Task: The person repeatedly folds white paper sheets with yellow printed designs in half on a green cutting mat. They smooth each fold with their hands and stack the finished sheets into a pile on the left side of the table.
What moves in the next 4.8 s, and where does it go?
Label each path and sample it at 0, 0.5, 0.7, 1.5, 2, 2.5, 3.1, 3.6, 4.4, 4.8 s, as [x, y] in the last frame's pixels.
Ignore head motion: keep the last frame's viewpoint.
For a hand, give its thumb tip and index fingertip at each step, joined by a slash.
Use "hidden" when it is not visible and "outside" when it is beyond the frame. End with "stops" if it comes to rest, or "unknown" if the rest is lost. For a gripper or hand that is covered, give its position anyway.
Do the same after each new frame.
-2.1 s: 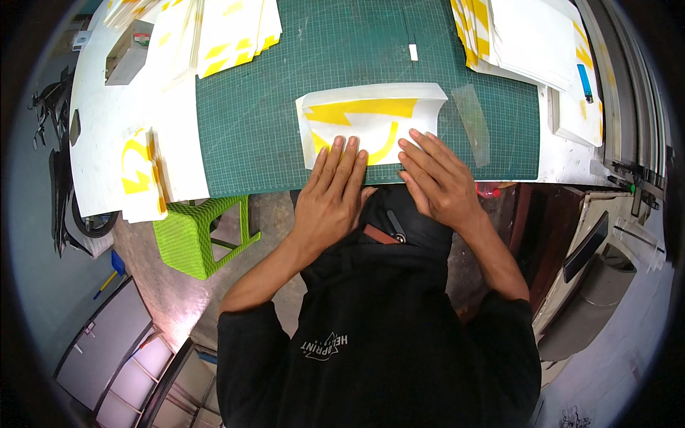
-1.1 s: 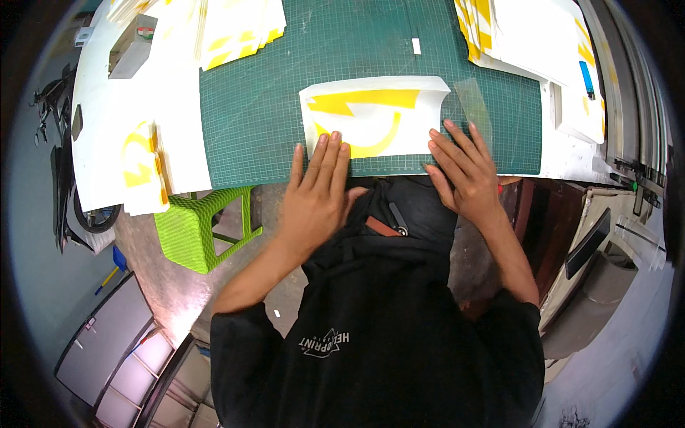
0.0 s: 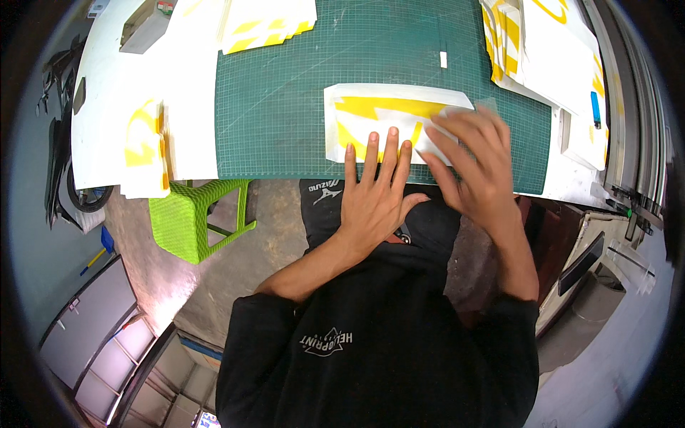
left hand: [421, 200]/[406, 144] [420, 204]/[407, 150] [415, 198]/[401, 152] [390, 154]/[383, 103] [390, 156]/[383, 111] [387, 163]/[394, 140] [387, 163]/[394, 145] [390, 163]/[397, 144] [390, 163]/[393, 146] [394, 158]/[387, 138]
right hand: [428, 156]/[430, 130] [407, 94]/[411, 82] [408, 93]/[417, 90] [411, 90]/[418, 90] [411, 93]/[422, 90] [386, 102]/[387, 78] [371, 117]/[373, 107] [362, 100]/[366, 88] [362, 94]/[368, 90] [362, 94]/[369, 89]

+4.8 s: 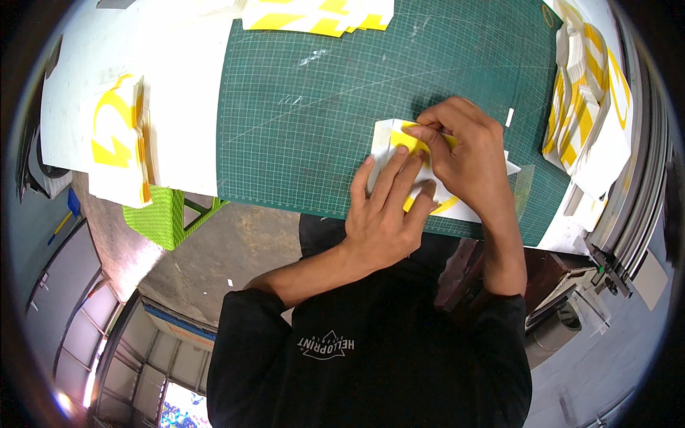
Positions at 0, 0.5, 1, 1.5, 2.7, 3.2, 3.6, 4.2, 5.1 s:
clear plastic scraper strip: [522, 192] [522, 192] [522, 192] [522, 192] [522, 192] [530, 208] [408, 183] [484, 153] [520, 228]
left hand: [427, 204]/[426, 181] [431, 203]/[414, 159] [430, 203]/[397, 140] [406, 196]/[393, 138] [415, 190]/[390, 131] [381, 193]/[388, 116] [384, 201]/[392, 107] unknown
right hand: [416, 129]/[427, 127] [413, 129]/[435, 125] [424, 130]/[453, 121] [392, 210]/[412, 146] [460, 225]/[494, 199] [518, 207]/[535, 197] [410, 203]/[424, 184] [467, 159]/[482, 143] [510, 232]/[527, 225]

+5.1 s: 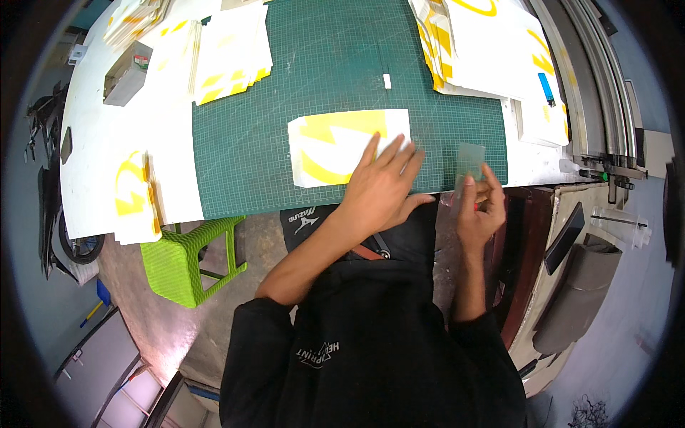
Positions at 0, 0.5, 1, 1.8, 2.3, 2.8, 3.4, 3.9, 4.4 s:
white paper sheet with yellow print: [349, 147] [348, 144] [344, 152] [349, 206] [240, 59] hidden hidden hidden hidden
clear plastic scraper strip: [469, 169] [416, 161] [320, 136] [401, 107] stops
stack of folded white and yellow sheets: [232, 53] [232, 53] [232, 53] [232, 53] [232, 53] [229, 56] [211, 103] [236, 80] [255, 97]
left hand: [423, 199]/[414, 154] [353, 198]/[360, 172] [349, 217]/[344, 182] [294, 196]/[276, 172] [239, 152]/[225, 143] [251, 148]/[241, 138] [226, 137]/[162, 134] [233, 107]/[199, 78] [231, 120]/[225, 110]
right hand: [466, 181]/[479, 165] [429, 173]/[424, 154] [348, 129]/[324, 118] [367, 217]/[366, 186] [256, 49]/[284, 47] [235, 39]/[253, 41] [261, 77]/[250, 61] [297, 73]/[288, 39] [308, 87]/[301, 73]

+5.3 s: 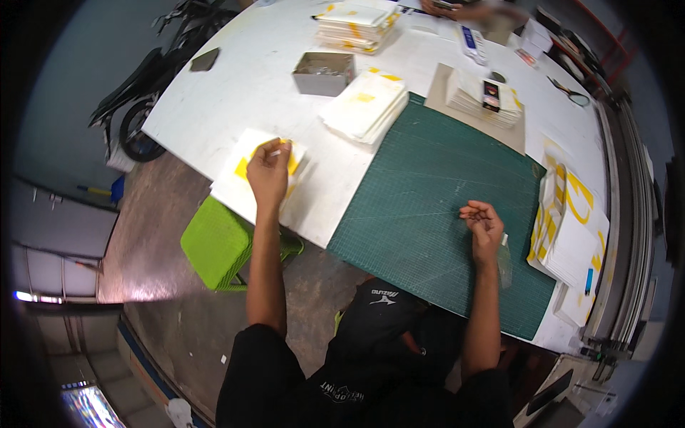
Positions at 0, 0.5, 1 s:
left hand: [287, 144]/[276, 141] [247, 161]/[224, 163] [222, 163]/[227, 174]
right hand: [471, 222]/[467, 202] [464, 211]/[464, 201] [467, 208]/[467, 202]

